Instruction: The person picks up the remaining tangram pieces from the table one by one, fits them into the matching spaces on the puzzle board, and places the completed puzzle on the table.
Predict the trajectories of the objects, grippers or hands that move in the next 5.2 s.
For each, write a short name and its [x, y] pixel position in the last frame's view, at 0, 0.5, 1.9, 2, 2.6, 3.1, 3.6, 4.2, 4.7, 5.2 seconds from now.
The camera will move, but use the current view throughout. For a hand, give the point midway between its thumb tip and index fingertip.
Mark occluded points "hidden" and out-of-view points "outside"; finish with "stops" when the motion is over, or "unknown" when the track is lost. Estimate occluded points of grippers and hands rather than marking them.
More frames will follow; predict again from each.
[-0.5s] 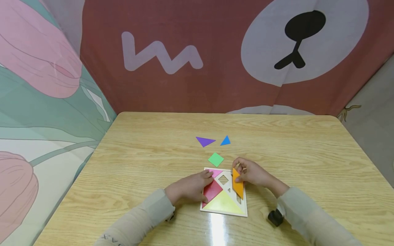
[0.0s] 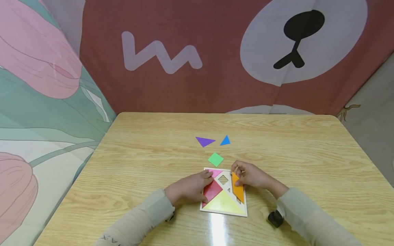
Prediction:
orange parallelogram tangram piece: [238, 187] [238, 190] [239, 196] stops
right hand: [235, 179] [236, 181] [235, 188] [235, 189] [235, 189] [235, 189] [234, 187] [232, 178] [231, 171] [230, 167]

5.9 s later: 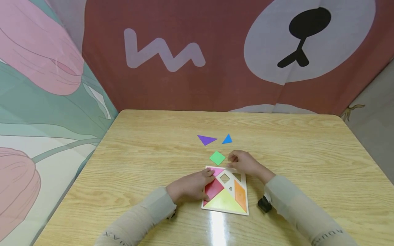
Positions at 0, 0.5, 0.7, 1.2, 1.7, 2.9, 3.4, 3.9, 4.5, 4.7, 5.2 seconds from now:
green square tangram piece: [217, 158] [217, 158] [217, 158] [217, 158] [217, 157] [221, 156] [221, 156] [223, 156] [227, 157] [227, 159] [227, 163]
right hand: [230, 162] [226, 162] [225, 161] [222, 161] [222, 162] [227, 157] [228, 155] [232, 153] [235, 153] [235, 154] [233, 157]

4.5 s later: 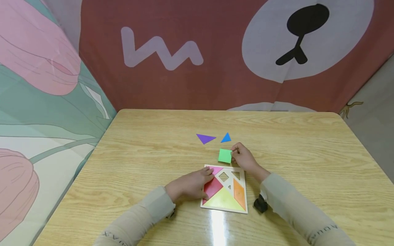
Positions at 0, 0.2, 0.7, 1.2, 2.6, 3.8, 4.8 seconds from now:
green square tangram piece: [225, 156] [226, 157] [225, 161] [225, 165] [226, 173] [224, 176] [224, 176]
right hand: [234, 152] [234, 152] [232, 156] [232, 158] [229, 166] [225, 169] unknown

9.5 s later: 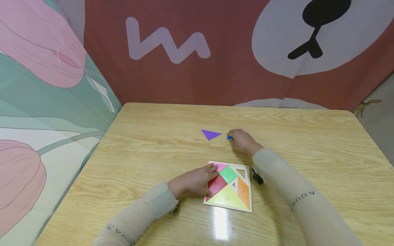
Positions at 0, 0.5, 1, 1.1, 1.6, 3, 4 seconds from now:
small blue triangle tangram piece: [231, 137] [232, 138] [234, 139] hidden hidden [242, 142] [246, 147]
right hand: [231, 139] [235, 139] [236, 140] [237, 141] [239, 140] [245, 144] [246, 144]

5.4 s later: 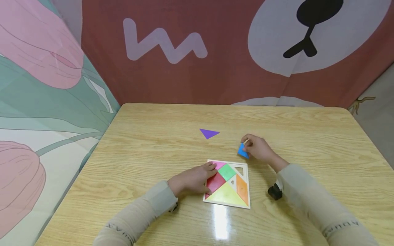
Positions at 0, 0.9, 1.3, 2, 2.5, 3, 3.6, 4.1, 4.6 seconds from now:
small blue triangle tangram piece: [243, 152] [240, 158] [238, 163] [235, 171] [234, 175] [233, 179] [233, 182] stops
right hand: [244, 146] [243, 153] [241, 158] [239, 166] [238, 169] [237, 173] [236, 177] stops

